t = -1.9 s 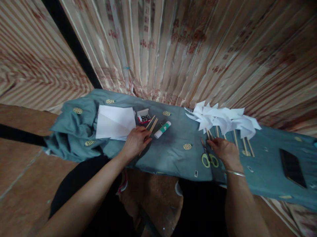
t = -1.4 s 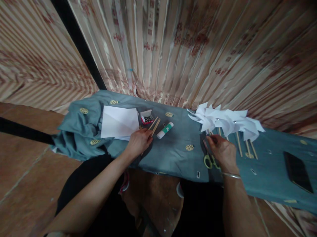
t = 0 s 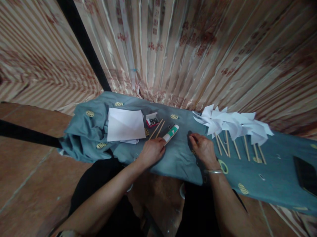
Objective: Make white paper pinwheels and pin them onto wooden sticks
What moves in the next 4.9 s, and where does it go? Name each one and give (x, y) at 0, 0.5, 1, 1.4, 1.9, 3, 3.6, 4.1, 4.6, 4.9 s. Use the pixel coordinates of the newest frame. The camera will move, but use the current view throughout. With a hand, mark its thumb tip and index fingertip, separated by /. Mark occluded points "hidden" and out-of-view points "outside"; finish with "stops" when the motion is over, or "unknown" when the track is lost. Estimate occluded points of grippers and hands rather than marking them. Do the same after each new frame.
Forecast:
white square paper sheet: (126, 124) (126, 124) (126, 121) (125, 123) (126, 121) (189, 149) (191, 153) (196, 150) (199, 149) (197, 147)
green and white glue stick: (171, 134) (164, 128) stops
wooden stick: (167, 143) (160, 136) (154, 143) stops
left hand: (163, 147)/(165, 147) (156, 141)/(158, 141) (138, 139)/(140, 132) (137, 134)/(139, 135) (136, 130)/(138, 130) (191, 160)/(193, 160) (183, 163)/(187, 156) (187, 165)/(195, 156) (189, 155)/(192, 138) (185, 147)/(185, 147)
right hand: (191, 136)/(190, 136) (189, 138)/(187, 136) (188, 138)/(187, 137) (189, 139)/(186, 138) (191, 140)/(189, 136) (201, 159)/(197, 156) (201, 169)/(195, 166) (202, 162)/(202, 152) (206, 158)/(204, 150) (205, 163)/(203, 156)

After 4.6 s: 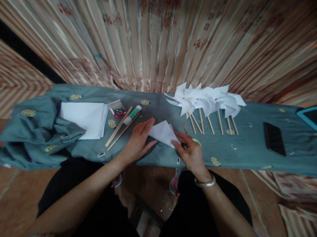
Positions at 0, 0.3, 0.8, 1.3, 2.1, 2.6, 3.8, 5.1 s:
white square paper sheet: (164, 134) (162, 132) (159, 134) (168, 125) (155, 142) (154, 137) (149, 136) (150, 136)
left hand: (157, 142)/(157, 123) (150, 134)/(152, 134) (151, 136)/(143, 113) (136, 138)/(134, 119) (148, 158)/(155, 152) (142, 146)/(144, 132) (144, 162)/(152, 149) (147, 168)/(151, 148)
right hand: (173, 141)/(173, 133) (174, 146)/(172, 139) (184, 146)/(179, 141) (189, 146)/(184, 138) (171, 150)/(167, 147) (163, 137)/(162, 132) (160, 137)/(159, 132) (159, 135)/(158, 129)

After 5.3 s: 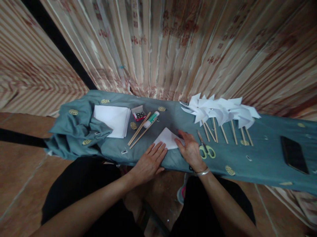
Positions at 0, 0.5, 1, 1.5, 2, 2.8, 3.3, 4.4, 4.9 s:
left hand: (164, 168)/(168, 150) (163, 169)/(168, 150) (163, 168)/(168, 150) (162, 167)/(167, 150) (151, 170)/(158, 154) (146, 173)/(154, 156) (150, 173)/(158, 155) (144, 174)/(152, 157) (146, 173)/(152, 156)
right hand: (177, 139)/(177, 131) (174, 145)/(186, 131) (170, 144)/(184, 130) (183, 144)/(192, 132) (188, 144)/(191, 134) (168, 148)/(174, 135) (191, 145)/(195, 134) (190, 141)/(183, 132) (181, 141)/(179, 136)

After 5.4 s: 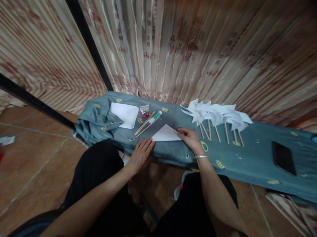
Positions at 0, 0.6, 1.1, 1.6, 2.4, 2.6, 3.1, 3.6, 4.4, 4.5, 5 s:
white square paper sheet: (166, 134) (167, 134) (167, 136) (171, 127) (174, 134) (173, 137) (173, 143) (174, 141) stops
left hand: (150, 155)/(155, 142) (151, 155)/(155, 141) (158, 133)/(157, 126) (167, 134)/(166, 136) (164, 134)/(168, 123) (163, 140)/(171, 139) (164, 144)/(169, 145) (165, 146)/(166, 144) (165, 139)/(167, 132) stops
right hand: (177, 134)/(176, 131) (176, 133)/(176, 133) (181, 136)/(181, 135) (189, 137)/(188, 125) (176, 146)/(171, 142) (174, 149)/(169, 145) (179, 155)/(173, 151) (182, 150)/(179, 150) (183, 147)/(184, 144) stops

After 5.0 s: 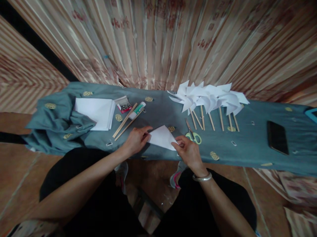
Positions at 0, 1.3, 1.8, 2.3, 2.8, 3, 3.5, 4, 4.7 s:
left hand: (149, 135)/(153, 130) (150, 135)/(152, 130) (150, 135)/(154, 133) (150, 135)/(154, 134) (150, 135)/(154, 134) (150, 135)/(154, 134) (151, 135)/(154, 134) (161, 156)/(165, 141) (138, 155)/(142, 141)
right hand: (172, 142)/(174, 141) (172, 141)/(174, 140) (172, 141)/(174, 140) (172, 141)/(174, 140) (172, 141)/(174, 138) (172, 141)/(171, 132) (171, 144)/(164, 133) stops

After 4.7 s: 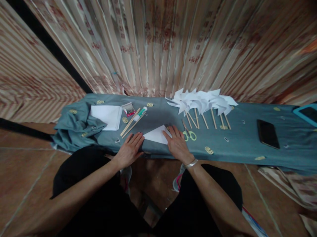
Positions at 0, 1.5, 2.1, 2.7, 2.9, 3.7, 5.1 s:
white square paper sheet: (158, 135) (163, 136) (161, 135) (165, 126) (168, 128) (172, 131) (156, 96)
green-handled scissors: (188, 133) (188, 133) (188, 133) (188, 133) (188, 133) (188, 133) (179, 127)
left hand: (141, 151)/(145, 138) (148, 155)/(154, 141) (151, 147)/(148, 130) (149, 126)/(147, 120) (157, 130)/(158, 132) (160, 128)/(160, 127) (144, 99)/(143, 98)
right hand: (169, 140)/(163, 131) (180, 158)/(177, 148) (173, 143)/(174, 137) (183, 139)/(180, 138) (187, 140)/(184, 139) (170, 136)/(171, 134) (178, 134)/(179, 128)

